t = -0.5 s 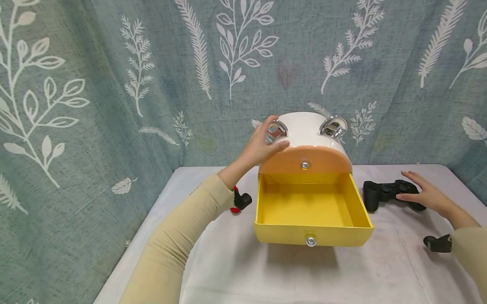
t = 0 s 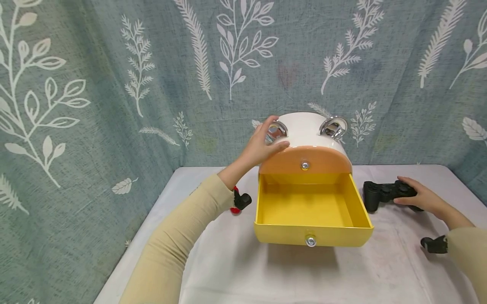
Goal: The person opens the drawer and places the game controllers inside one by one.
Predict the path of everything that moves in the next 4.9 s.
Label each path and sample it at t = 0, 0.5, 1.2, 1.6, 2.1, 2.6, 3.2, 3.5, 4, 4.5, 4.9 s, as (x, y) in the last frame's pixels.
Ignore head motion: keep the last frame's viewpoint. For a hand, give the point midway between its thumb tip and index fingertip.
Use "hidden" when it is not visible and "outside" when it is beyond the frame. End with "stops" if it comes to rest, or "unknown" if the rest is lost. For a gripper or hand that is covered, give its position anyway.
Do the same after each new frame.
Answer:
black game controller: (392, 192) (390, 194) (388, 201) (391, 201) (398, 191) (403, 186) (407, 178) (406, 177) (375, 172) (338, 175) (318, 181)
right hand: (385, 186) (383, 191) (381, 202) (387, 202) (396, 193) (402, 186) (406, 178) (403, 177) (372, 173) (334, 176) (315, 182)

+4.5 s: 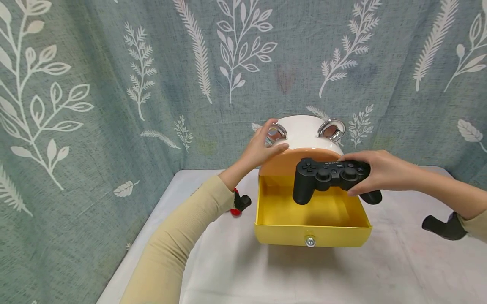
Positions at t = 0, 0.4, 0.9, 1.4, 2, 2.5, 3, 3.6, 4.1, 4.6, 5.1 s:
black game controller: (336, 175) (316, 180) (311, 190) (309, 199) (303, 205) stops
right hand: (333, 176) (314, 182) (308, 193) (307, 203) (304, 208) (305, 208) (312, 198) (316, 197) (318, 211) (311, 239) (302, 250)

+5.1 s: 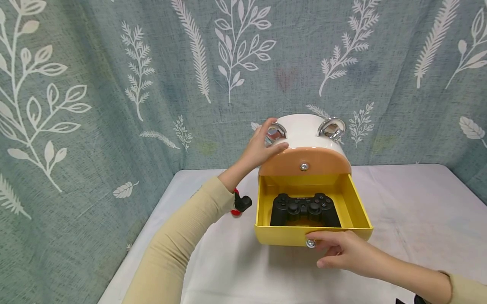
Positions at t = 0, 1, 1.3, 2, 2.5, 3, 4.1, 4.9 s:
right hand: (301, 251) (295, 244) (296, 242) (302, 238) (303, 237) (298, 240) (295, 242) (295, 245)

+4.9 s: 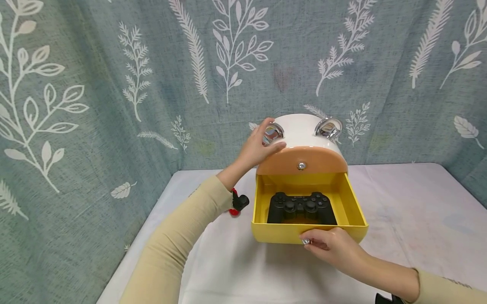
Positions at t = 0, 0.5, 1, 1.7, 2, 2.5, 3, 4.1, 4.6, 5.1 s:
yellow drawer: (306, 214) (306, 212) (303, 204) (300, 185) stops
left hand: (271, 132) (270, 132) (271, 133) (271, 133) (271, 133) (271, 133) (271, 133) (269, 134) (265, 132) (271, 148)
right hand: (293, 244) (294, 242) (288, 222) (286, 191) (286, 190) (287, 189) (292, 189) (315, 128) stops

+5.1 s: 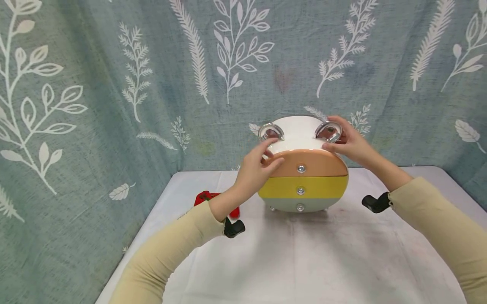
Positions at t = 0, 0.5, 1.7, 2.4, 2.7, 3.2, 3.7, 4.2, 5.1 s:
orange drawer: (301, 164) (301, 164) (303, 169) (304, 177) (304, 180) (304, 184) (304, 186) (305, 188) (305, 191)
left hand: (273, 150) (296, 172) (299, 177) (301, 192) (301, 200) (301, 208) (302, 213) (302, 218) (303, 224)

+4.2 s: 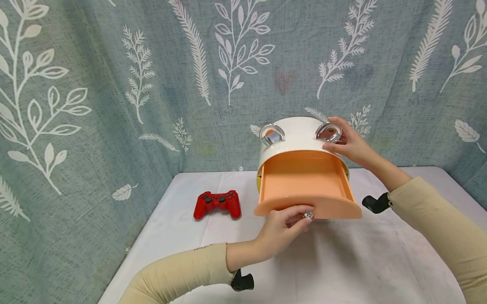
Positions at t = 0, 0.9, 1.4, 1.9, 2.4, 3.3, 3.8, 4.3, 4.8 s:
left hand: (303, 216) (304, 223) (304, 223) (295, 220) (250, 183) (214, 165) (207, 179) (204, 191) (204, 200)

